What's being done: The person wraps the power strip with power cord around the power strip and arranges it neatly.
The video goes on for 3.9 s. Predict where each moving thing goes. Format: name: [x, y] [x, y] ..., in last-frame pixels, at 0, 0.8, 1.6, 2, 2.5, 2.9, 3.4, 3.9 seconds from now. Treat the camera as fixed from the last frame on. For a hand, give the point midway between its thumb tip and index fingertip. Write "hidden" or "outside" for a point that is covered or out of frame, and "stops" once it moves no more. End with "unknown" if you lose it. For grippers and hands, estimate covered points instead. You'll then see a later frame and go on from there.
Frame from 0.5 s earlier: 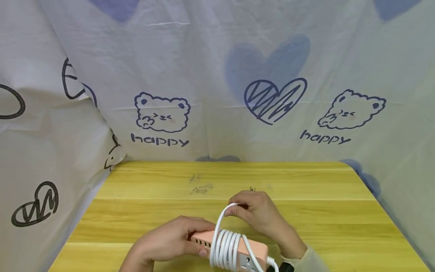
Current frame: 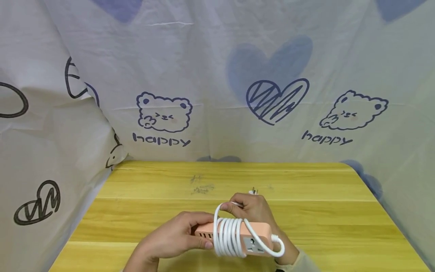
pink power strip with white cord: [234, 236] [224, 198] [180, 166] [212, 195] [229, 244] [230, 218] [223, 188] [234, 200]
left hand: [218, 232] [212, 201] [176, 177] [200, 196] [216, 230] [213, 207] [210, 195] [229, 216]

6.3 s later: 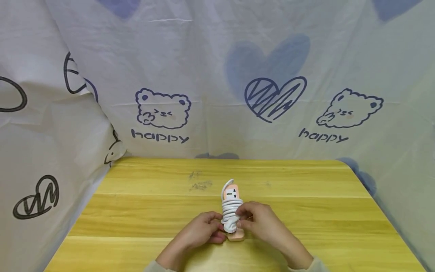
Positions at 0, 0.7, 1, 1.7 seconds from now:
right hand: [234, 216] [242, 212] [242, 208] [244, 205]

